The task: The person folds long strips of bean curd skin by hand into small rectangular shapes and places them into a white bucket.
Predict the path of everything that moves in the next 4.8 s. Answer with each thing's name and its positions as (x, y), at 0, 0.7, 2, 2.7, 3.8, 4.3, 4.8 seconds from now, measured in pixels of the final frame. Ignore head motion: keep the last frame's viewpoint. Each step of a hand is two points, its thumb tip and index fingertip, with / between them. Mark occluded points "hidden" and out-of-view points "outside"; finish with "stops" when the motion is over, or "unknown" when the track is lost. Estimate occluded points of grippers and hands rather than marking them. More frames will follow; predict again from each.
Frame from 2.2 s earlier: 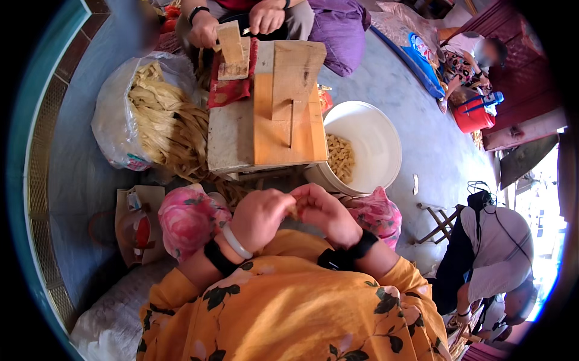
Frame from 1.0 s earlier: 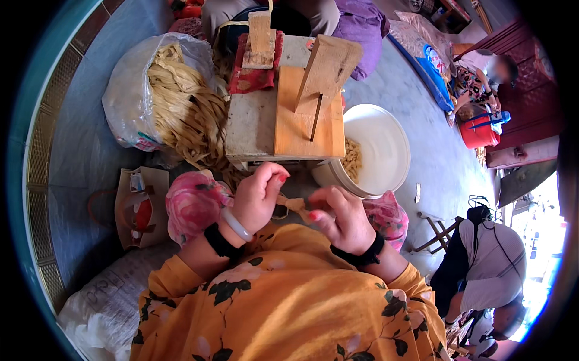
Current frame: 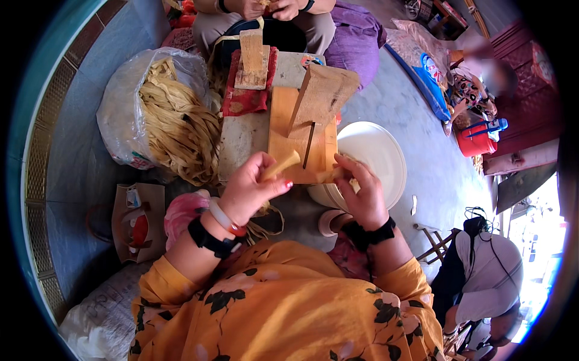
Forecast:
bean curd skin strip: (282, 165) (305, 268) hidden (299, 224) (288, 221) (303, 150) (300, 221)
left hand: (287, 181)/(279, 172) (304, 272)/(304, 260) (290, 243)/(296, 238) (297, 232)/(301, 224) (277, 201)/(280, 208) (286, 153)/(282, 159) (300, 215)/(297, 220)
right hand: (338, 181)/(336, 170) (315, 267)/(316, 268) (299, 244)/(297, 235) (317, 222)/(314, 211) (306, 232)/(310, 228) (322, 161)/(323, 157) (321, 217)/(319, 210)

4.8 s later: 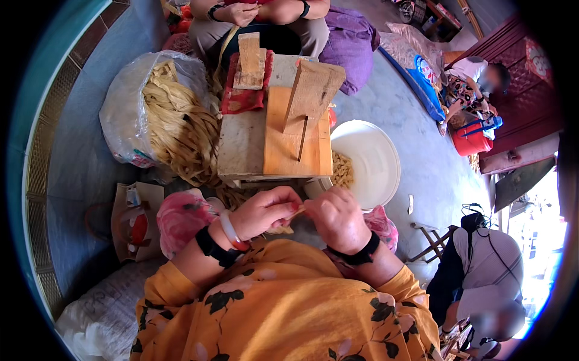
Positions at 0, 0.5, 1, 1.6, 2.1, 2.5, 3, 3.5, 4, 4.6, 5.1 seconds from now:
bean curd skin strip: (295, 213) (302, 209) (300, 226) (298, 214) (285, 223) (283, 233) (279, 203) (275, 198) (270, 193) (296, 209) (298, 150)
left hand: (295, 208)/(293, 213) (292, 226)/(300, 220) (293, 226)/(301, 216) (292, 218)/(294, 210) (278, 203)/(280, 202) (282, 212)/(288, 199) (278, 209)/(295, 203) (293, 226)/(299, 233) (258, 175)/(273, 185) (286, 207)/(289, 200) (287, 149)/(283, 150)
right hand: (316, 209)/(313, 201) (300, 236)/(295, 230) (302, 222)/(302, 212) (302, 225)/(301, 208) (303, 229)/(307, 238) (298, 244)/(303, 236) (304, 221)/(304, 214) (304, 234)/(296, 221) (286, 228)/(279, 217) (313, 210)/(311, 206) (316, 158)/(317, 155)

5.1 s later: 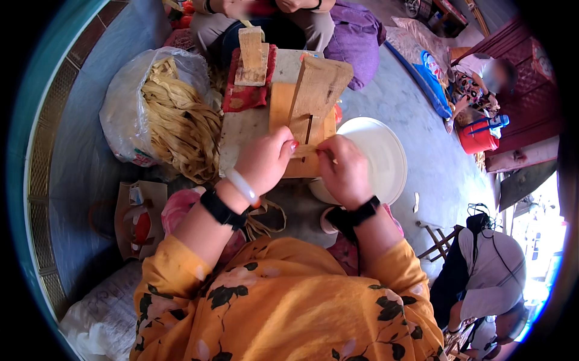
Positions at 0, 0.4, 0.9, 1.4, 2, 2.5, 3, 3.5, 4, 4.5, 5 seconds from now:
bean curd skin strip: (304, 149) (278, 182) (293, 264) (300, 273) (297, 275) (267, 217) hidden hidden hidden hidden hidden
bean curd skin strip: hidden hidden hidden hidden hidden hidden hidden hidden (203, 177) (153, 184) (271, 244)
left hand: (292, 148)/(288, 150) (288, 187)/(293, 180) (296, 256)/(314, 241) (308, 278)/(311, 271) (301, 281)/(302, 273) (277, 205)/(278, 203) (262, 193)/(271, 198) (185, 189)/(189, 188) (214, 181)/(213, 178) (140, 147)/(151, 159) (221, 223)/(251, 188)
right hand: (322, 157)/(324, 155) (332, 197)/(332, 186) (307, 272)/(304, 263) (319, 269)/(319, 276) (307, 277)/(310, 272) (369, 210)/(374, 199) (345, 220)/(340, 212) (328, 222)/(322, 219) (330, 223)/(325, 221) (313, 222)/(309, 216) (308, 267)/(298, 269)

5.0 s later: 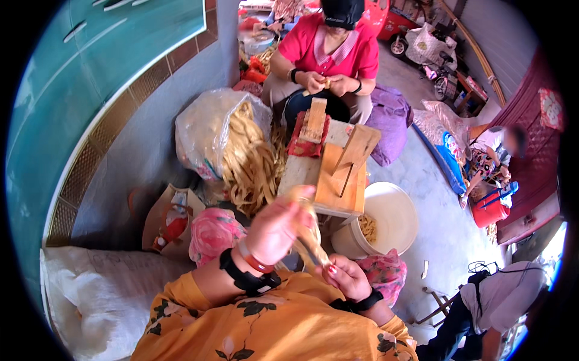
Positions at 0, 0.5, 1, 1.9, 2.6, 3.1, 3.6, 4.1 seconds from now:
bean curd skin strip: (309, 238) (261, 216) hidden hidden (324, 251) (322, 238) (319, 238) (328, 235)
left hand: (289, 203)/(310, 190) (214, 143)/(225, 142) (317, 262)/(323, 261) (316, 262)/(322, 262) (322, 252)/(326, 242) (320, 244)/(323, 240) (319, 219)/(318, 222) (321, 225)/(318, 229)
right hand: (330, 271)/(320, 275) (333, 270)/(332, 267) (331, 266)/(327, 256) (324, 261)/(325, 258) (329, 254)/(329, 244) (327, 248)/(329, 245) (334, 244)/(334, 260) (339, 243)/(343, 236)

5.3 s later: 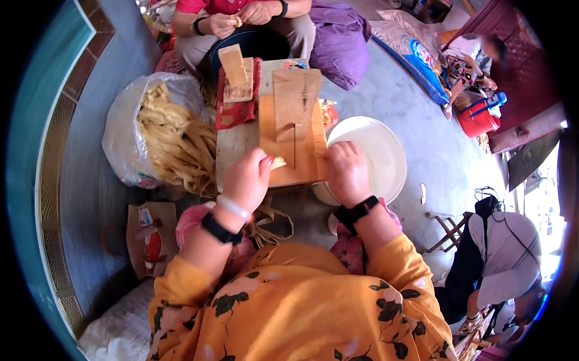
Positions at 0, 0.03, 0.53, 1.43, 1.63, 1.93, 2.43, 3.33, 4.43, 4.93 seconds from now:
bean curd skin strip: (277, 163) (276, 166) (293, 215) (263, 199) (270, 203) (281, 212) (298, 225) (290, 208) (292, 156) (292, 216)
left hand: (269, 157)/(264, 160) (268, 163)/(264, 166) (279, 217)/(282, 221) (249, 217)/(266, 201) (260, 208)/(269, 190) (281, 230)/(288, 220) (289, 224)/(296, 217) (285, 216)/(288, 211) (278, 159)/(274, 164) (286, 211)/(287, 217)
right hand: (332, 158)/(329, 154) (341, 158)/(338, 151) (314, 213)/(307, 205) (303, 217)/(297, 202) (286, 243)/(277, 229) (290, 237)/(285, 226) (296, 217)/(292, 212) (295, 218)/(297, 224) (312, 158)/(312, 154) (311, 212)/(307, 206)

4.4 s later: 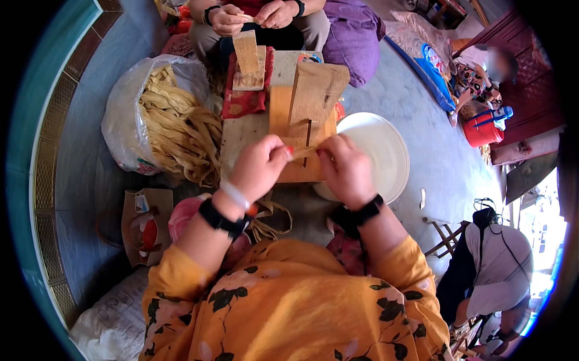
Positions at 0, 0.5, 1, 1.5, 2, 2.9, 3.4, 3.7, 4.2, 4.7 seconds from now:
bean curd skin strip: (303, 152) (299, 215) (306, 222) (313, 228) (304, 210) (295, 212) (302, 152) (268, 178) (308, 235) (301, 230)
left hand: (288, 154)/(283, 158) (292, 208)/(293, 215) (294, 228)/(307, 215) (305, 225)/(315, 217) (302, 218)/(305, 208) (288, 190)/(288, 188) (290, 148)/(285, 151) (288, 190)/(286, 165) (299, 233)/(301, 221) (308, 231)/(307, 225)
right hand: (324, 156)/(324, 152) (318, 212)/(316, 205) (306, 232)/(305, 225) (316, 212)/(312, 209) (313, 219)/(316, 213) (314, 224)/(321, 218) (326, 161)/(329, 156) (340, 184)/(342, 175) (307, 225)/(316, 223) (359, 202)/(360, 202)

